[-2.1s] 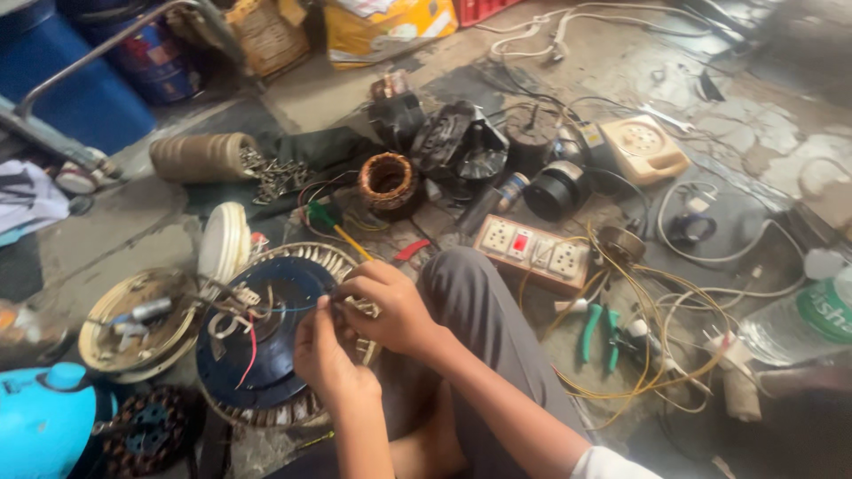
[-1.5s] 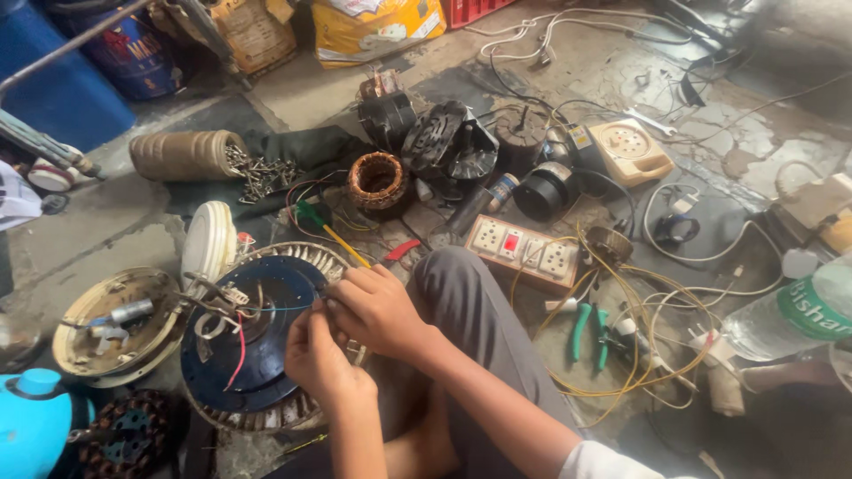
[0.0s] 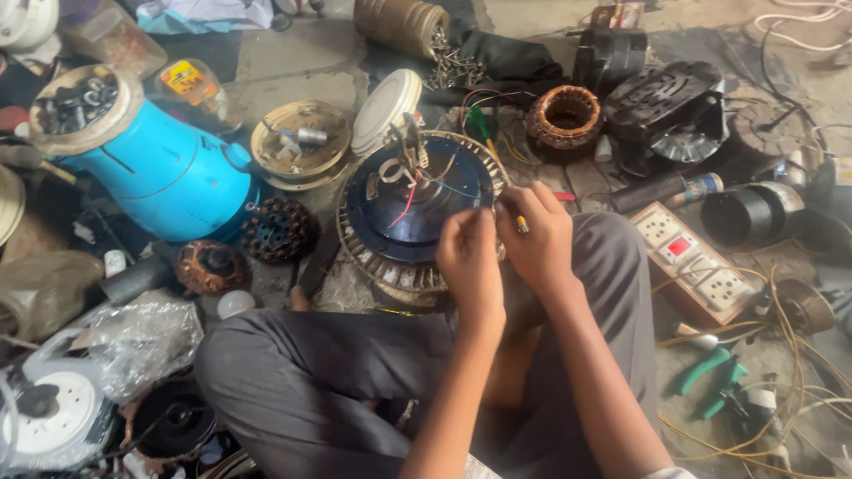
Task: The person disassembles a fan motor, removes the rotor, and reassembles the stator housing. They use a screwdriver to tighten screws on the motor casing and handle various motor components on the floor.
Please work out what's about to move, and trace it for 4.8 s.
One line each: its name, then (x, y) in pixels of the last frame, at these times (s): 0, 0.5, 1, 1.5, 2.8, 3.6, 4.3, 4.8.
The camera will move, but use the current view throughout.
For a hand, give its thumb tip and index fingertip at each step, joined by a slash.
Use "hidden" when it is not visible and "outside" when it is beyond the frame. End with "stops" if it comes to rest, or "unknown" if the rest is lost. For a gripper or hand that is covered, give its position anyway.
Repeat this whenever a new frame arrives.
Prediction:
left hand: (485, 215)/(485, 211) (394, 239)/(378, 242) (382, 244)/(374, 247) (366, 260)/(355, 250) (341, 280)/(336, 273) (333, 207)/(330, 198) (346, 181)/(352, 161) (376, 185)/(373, 166)
right hand: (503, 207)/(506, 196) (517, 202)/(515, 199) (492, 163)/(496, 145) (458, 175)/(456, 157) (479, 178)/(492, 180) (496, 178)/(503, 165) (477, 175)/(481, 161) (482, 172)/(484, 160)

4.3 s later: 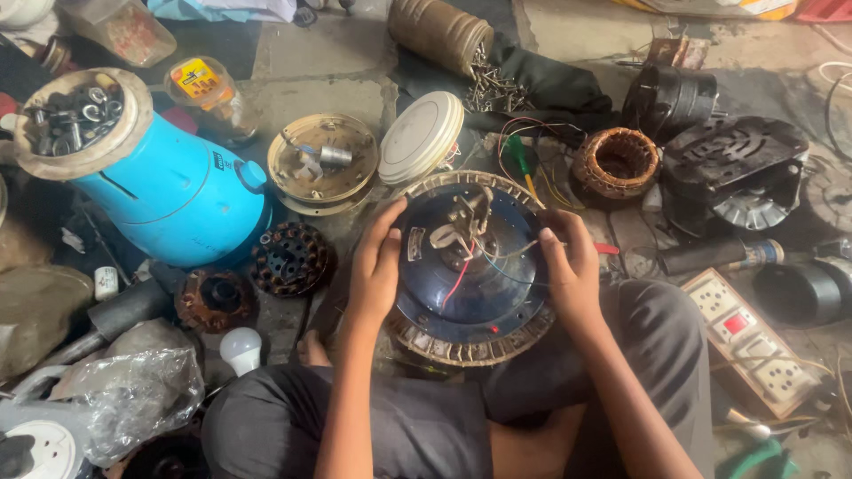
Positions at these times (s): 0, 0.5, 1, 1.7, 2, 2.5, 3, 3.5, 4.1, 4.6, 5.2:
dark blue ceiling fan motor with shaft and wires: (470, 263) (476, 261) (473, 263) (470, 261) (475, 260) (474, 242) (475, 242) (484, 263) (473, 256) (469, 241) (462, 244)
left hand: (396, 228)/(404, 202) (443, 248)/(444, 228) (462, 269)/(457, 254) (427, 245)/(402, 213) (453, 253)/(452, 203) (444, 226)/(444, 213) (430, 223)/(431, 216) (390, 280)/(386, 277) (402, 263)/(377, 261) (389, 240)/(382, 240) (387, 234)/(387, 240)
right hand: (546, 232)/(549, 213) (551, 229)/(552, 212) (551, 226)/(549, 215) (544, 226)/(543, 215) (551, 228)/(548, 216) (552, 220)/(553, 212) (556, 219)/(557, 209) (563, 224)/(558, 218) (546, 221)/(543, 222) (537, 214)/(532, 208) (557, 214)/(552, 207)

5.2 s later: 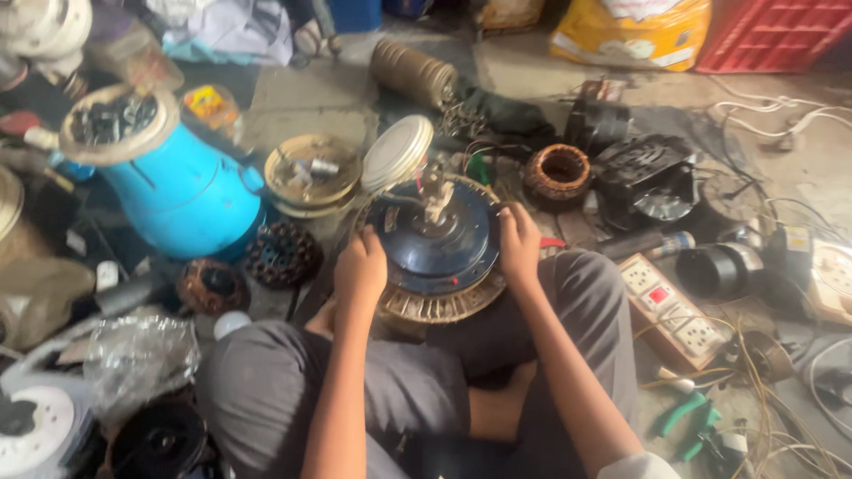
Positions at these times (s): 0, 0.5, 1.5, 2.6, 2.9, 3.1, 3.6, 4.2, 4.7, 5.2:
left hand: (370, 228)/(369, 237) (397, 220)/(384, 212) (397, 212)/(391, 203) (371, 214)/(354, 206) (354, 216)/(350, 210) (376, 214)/(363, 208) (402, 219)/(403, 215) (401, 227)/(403, 217) (396, 227)/(392, 214) (398, 229)/(393, 212)

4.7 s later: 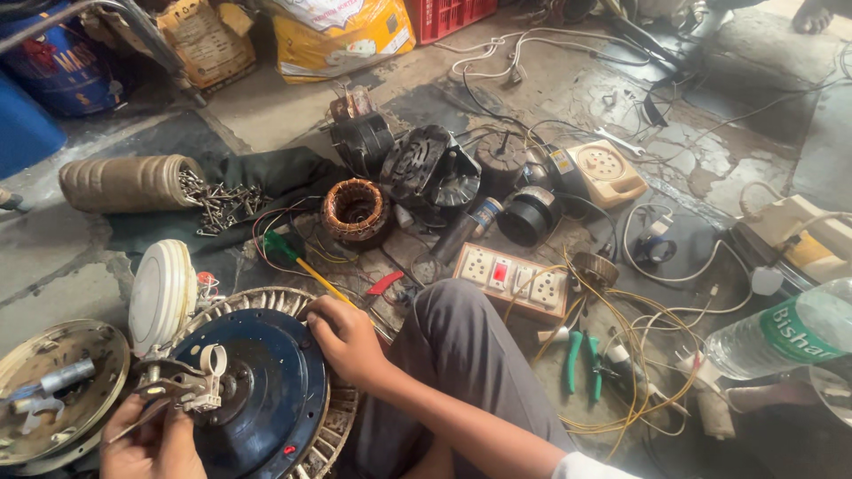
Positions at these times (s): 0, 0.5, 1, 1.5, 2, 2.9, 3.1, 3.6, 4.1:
left hand: (183, 406)/(168, 393) (185, 411)/(166, 393) (170, 411)/(106, 409) (151, 422)/(151, 418) (126, 445)/(119, 419) (109, 445)/(124, 429) (114, 452)/(119, 421) (110, 453)/(108, 437) (124, 458)/(107, 451)

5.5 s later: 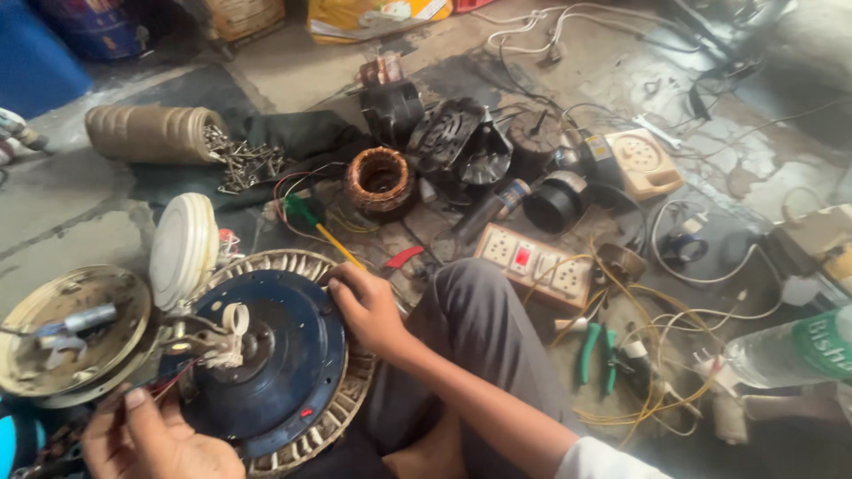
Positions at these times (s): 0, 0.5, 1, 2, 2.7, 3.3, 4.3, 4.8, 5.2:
dark blue ceiling fan motor with shaft and wires: (256, 357) (234, 383) (244, 376) (254, 365) (257, 365) stops
left hand: (132, 394)/(123, 394) (100, 438)/(89, 427) (100, 448)/(76, 434) (109, 438)/(112, 428) (100, 435)/(125, 429) (95, 426)/(105, 413) (130, 409)/(121, 400) (131, 397)/(112, 393) (171, 384)/(134, 382)
right hand: (329, 285)/(325, 280) (318, 297)/(318, 293) (324, 295)/(318, 292) (326, 292)/(323, 287) (329, 289)/(325, 286) (463, 219)/(485, 201) (426, 228)/(458, 195) (432, 225)/(453, 180) (425, 234)/(454, 177)

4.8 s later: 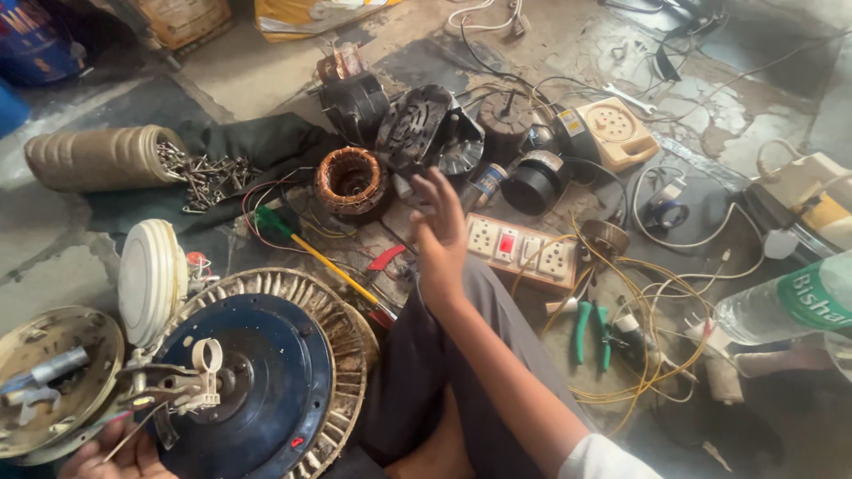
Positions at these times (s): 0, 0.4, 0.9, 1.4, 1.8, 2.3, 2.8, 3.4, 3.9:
dark blue ceiling fan motor with shaft and wires: (237, 386) (237, 386) (237, 386) (230, 394) (212, 395) (217, 407) (221, 424) (225, 424) (222, 449)
left hand: (113, 427)/(92, 424) (153, 411)/(114, 412) (161, 409)/(153, 394) (167, 401)/(159, 395) (123, 430)/(97, 433) outside (134, 438)/(163, 431) (146, 419)/(173, 420) (151, 423)/(174, 408)
right hand: (418, 222)/(436, 173) (412, 231)/(438, 170) (361, 256)/(367, 207) (308, 339)/(291, 293) (311, 319)/(309, 278) (308, 314)/(302, 289) (309, 291)/(312, 286) (107, 393)/(128, 288) (75, 347)/(109, 368)

